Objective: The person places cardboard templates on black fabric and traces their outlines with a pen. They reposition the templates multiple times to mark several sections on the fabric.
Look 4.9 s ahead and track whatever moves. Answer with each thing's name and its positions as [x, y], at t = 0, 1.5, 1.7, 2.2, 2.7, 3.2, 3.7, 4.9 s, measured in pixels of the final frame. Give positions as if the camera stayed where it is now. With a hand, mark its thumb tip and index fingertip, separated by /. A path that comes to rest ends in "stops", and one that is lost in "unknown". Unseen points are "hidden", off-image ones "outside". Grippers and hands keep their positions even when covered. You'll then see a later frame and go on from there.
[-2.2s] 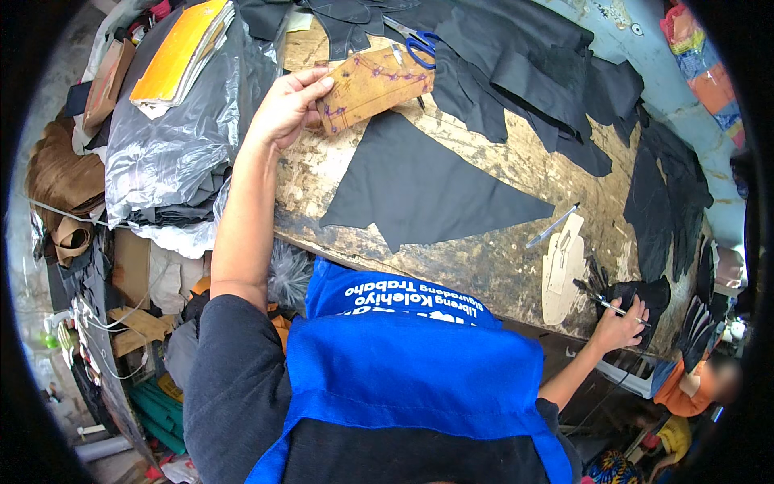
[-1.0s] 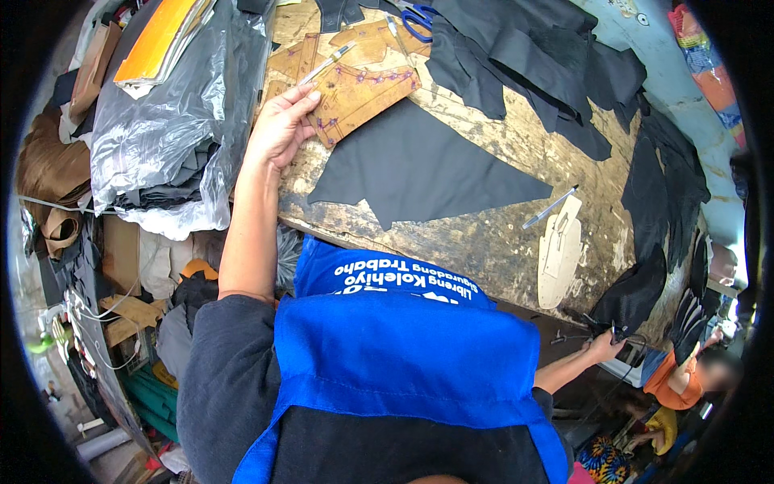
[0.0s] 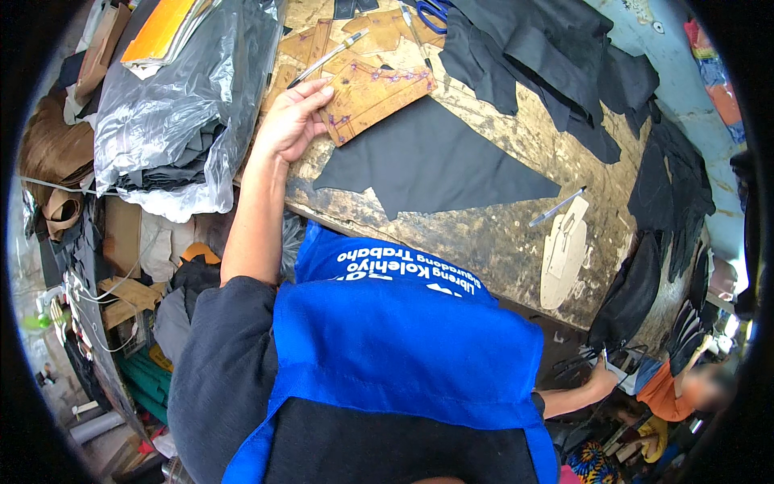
brown cardboard template with purple marks: [373, 97] [294, 104] stops
long curved cardboard template, brown and white sides: [302, 46] [314, 24] outside [408, 134] [423, 137] [405, 144] [524, 110] [466, 196]
marking pen with black ends: [605, 359] [539, 201] [544, 201] [553, 213] [493, 166] [474, 157] [536, 171] [531, 222]
narrow cardboard strip: [319, 42] [283, 16] [328, 45] stops
triangular black fabric piece: [420, 161] [420, 161] [420, 161] [422, 162] [420, 162] [420, 162] [423, 152] [424, 140]
left hand: [328, 89]/[337, 81] [268, 9]/[267, 6] outside [363, 113]/[351, 101] [362, 144]/[365, 128] [349, 171]/[342, 115] [361, 157]/[349, 102] [445, 289]/[460, 240]
right hand: [603, 357]/[604, 368] [511, 190]/[538, 168] [521, 189]/[542, 173] [539, 201]/[545, 188] [460, 160]/[492, 120] [452, 150]/[469, 124] [520, 145]/[529, 137] [510, 208]/[523, 196]

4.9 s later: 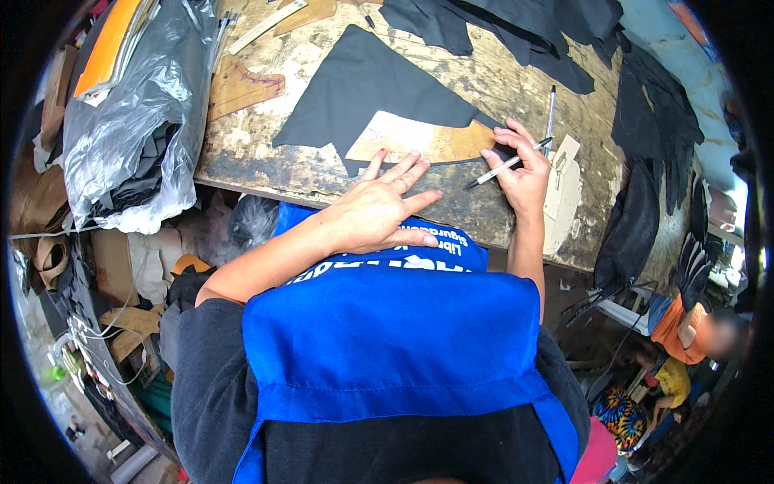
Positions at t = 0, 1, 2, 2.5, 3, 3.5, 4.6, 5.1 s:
long curved cardboard template, brown and white sides: [426, 140] [435, 142] [392, 135] [464, 139] [398, 141] [428, 140] [433, 154] [457, 141]
marking pen with black ends: [509, 163] [518, 159] [453, 133] [401, 132] [428, 95] [520, 109] [466, 163] [411, 166]
left hand: [428, 248]/[435, 193] [426, 196]/[436, 173] [464, 234]/[442, 169] [460, 242]/[435, 193] [457, 236]/[437, 172] [455, 219]/[438, 155] [462, 124]/[442, 134] [456, 116]/[437, 138]
right hand: [485, 153]/[496, 137] [492, 151]/[508, 134] [416, 139]/[410, 132] [366, 157]/[374, 149] [394, 109]/[398, 107] [482, 118]/[486, 119] [465, 159]/[469, 158] [378, 171]/[380, 162]

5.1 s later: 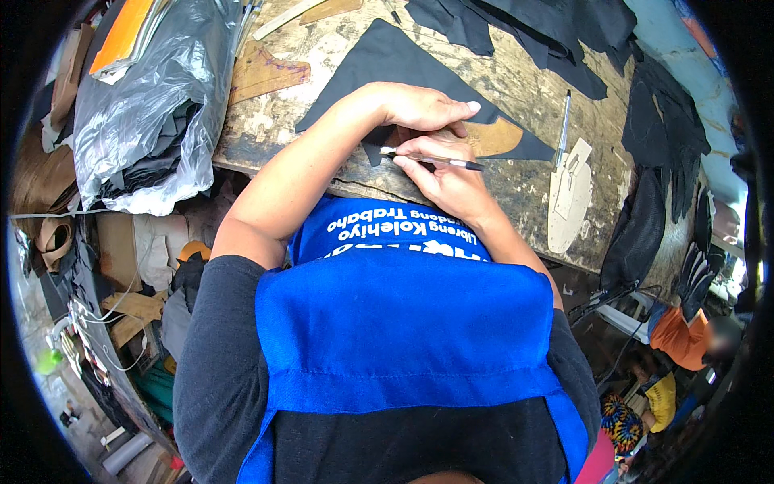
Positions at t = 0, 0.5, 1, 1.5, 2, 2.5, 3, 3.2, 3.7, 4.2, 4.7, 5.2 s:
long curved cardboard template, brown and white sides: [476, 138] [464, 139] [336, 61] [336, 63] [311, 45] [385, 85] [393, 86] [396, 85] [390, 90] [396, 102] [388, 81] [392, 88]
marking pen with black ends: [433, 159] [554, 160] [536, 162] [518, 164] [520, 164] [511, 150] [488, 115] [484, 112] [480, 114] [487, 81] [484, 85] [477, 111]
left hand: [478, 113]/[456, 134] [455, 161]/[462, 112] [343, 88]/[344, 72] [335, 94]/[346, 76] [306, 85]/[308, 68] [342, 115]/[317, 78] [333, 115]/[311, 85] [335, 110]/[312, 82] [312, 110]/[311, 104] [391, 117]/[386, 91] [327, 85]/[298, 72] [337, 121]/[335, 105]
right hand: [400, 162]/[403, 153] [518, 139]/[515, 139] unknown

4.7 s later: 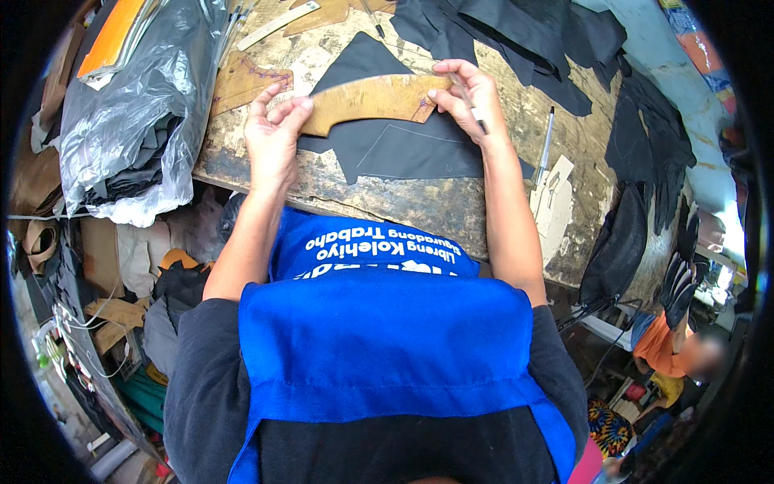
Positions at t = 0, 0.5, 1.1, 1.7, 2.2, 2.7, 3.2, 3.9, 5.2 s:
long curved cardboard template, brown and white sides: [369, 97] [373, 105] [364, 109] [364, 111] [361, 111] [360, 112] [361, 110] [325, 125] [367, 105]
marking pen with black ends: [467, 102] [457, 129] [451, 112] [459, 118] [460, 117] [461, 118] [458, 118] [373, 81] [426, 42]
left hand: [308, 100]/[280, 85] [316, 137]/[315, 121] [307, 145]/[296, 118] unknown
right hand: [428, 92]/[431, 71] [437, 107]/[436, 92] [426, 102]/[428, 81] [436, 97]/[443, 83] [436, 99]/[442, 86] [434, 97]/[442, 85] [435, 98]/[444, 85] [326, 103]/[325, 100] [393, 59]/[400, 59]

